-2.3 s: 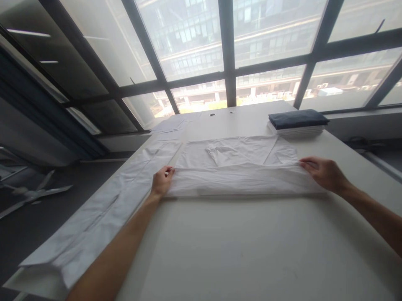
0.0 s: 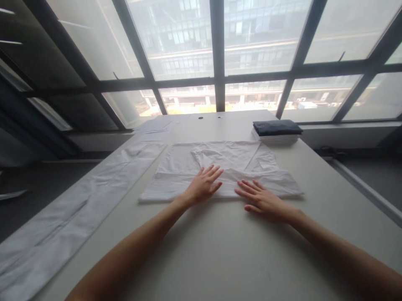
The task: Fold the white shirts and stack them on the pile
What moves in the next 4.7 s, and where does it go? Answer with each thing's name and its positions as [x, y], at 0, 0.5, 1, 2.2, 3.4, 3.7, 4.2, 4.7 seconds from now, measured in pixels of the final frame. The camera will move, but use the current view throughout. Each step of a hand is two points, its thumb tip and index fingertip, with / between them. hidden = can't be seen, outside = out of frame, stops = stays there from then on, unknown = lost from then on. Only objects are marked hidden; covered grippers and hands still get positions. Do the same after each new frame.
left hand: [221, 183]/[223, 170] [222, 186]/[225, 173] [222, 186]/[225, 174] [173, 184]/[169, 173] unknown
right hand: [245, 208]/[234, 191] [253, 185]/[250, 170] [266, 182]/[263, 167] [260, 181]/[255, 167] [252, 194]/[245, 182] stops

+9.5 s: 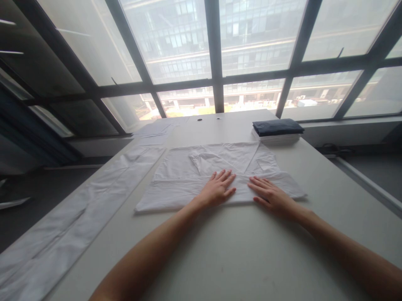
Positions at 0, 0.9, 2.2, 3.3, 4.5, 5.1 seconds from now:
white shirt: [218, 175] [218, 175] [218, 175] [218, 175] [218, 175] [227, 197]
left hand: [236, 189]/[236, 175] [236, 189]/[236, 175] [233, 187]/[235, 175] [176, 192]/[178, 180] [178, 201]/[183, 198] [186, 158]/[188, 154]

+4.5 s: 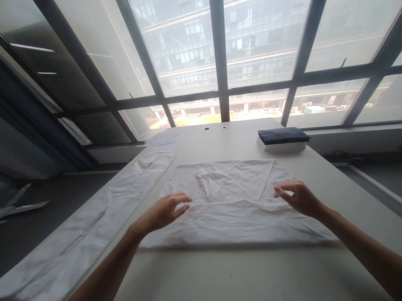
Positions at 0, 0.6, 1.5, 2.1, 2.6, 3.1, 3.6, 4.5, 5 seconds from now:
white shirt: [232, 201] [234, 203] [232, 200] [233, 210] [238, 209] [238, 209] [238, 209] [233, 211] [230, 211]
left hand: [189, 205]/[194, 202] [195, 164]/[196, 161] [181, 159]/[181, 157] [173, 199]/[177, 200] [190, 190]/[195, 184] [207, 188]/[207, 177] [202, 187]/[202, 177] [167, 209]/[169, 202] [165, 176]/[165, 177]

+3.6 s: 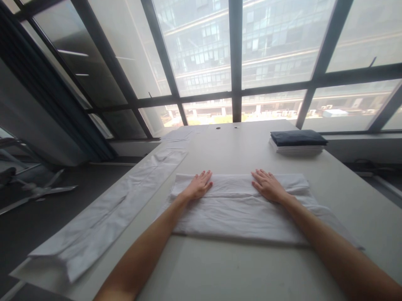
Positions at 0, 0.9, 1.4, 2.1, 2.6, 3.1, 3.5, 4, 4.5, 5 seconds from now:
white shirt: [246, 207] [241, 208] [239, 208] [237, 205] [239, 202] [239, 201] [239, 201] [239, 201] [241, 201] [240, 197]
left hand: [212, 183]/[212, 174] [179, 199]/[181, 194] [179, 169]/[178, 170] [203, 178]/[209, 169] [208, 188]/[214, 186] [209, 191]/[215, 184] [206, 194]/[211, 182] [201, 177]/[204, 169] [197, 162]/[199, 158] [189, 156]/[188, 156]
right hand: [253, 183]/[252, 174] [284, 194]/[276, 189] [279, 167]/[279, 169] [243, 170]/[239, 167] [230, 182]/[228, 186] [230, 189]/[224, 184] [236, 194]/[228, 188] [244, 175]/[239, 172] [276, 164]/[274, 161] [283, 158]/[282, 158]

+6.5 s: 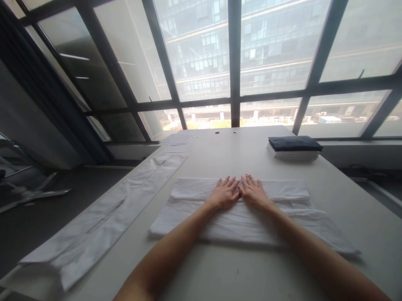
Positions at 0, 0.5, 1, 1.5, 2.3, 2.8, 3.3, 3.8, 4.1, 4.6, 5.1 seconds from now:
left hand: [241, 193]/[240, 181] [194, 184]/[192, 177] [240, 189]/[243, 179] [243, 192]/[244, 182] [260, 206]/[260, 193] stops
right hand: [240, 187]/[242, 178] [240, 188]/[245, 178] [241, 187]/[244, 177] [269, 185]/[275, 177] [280, 183]/[287, 178] [265, 190]/[266, 181] [274, 187]/[286, 181] [285, 186]/[292, 179] [314, 182]/[313, 181] [305, 192]/[315, 201] [311, 195]/[304, 195]

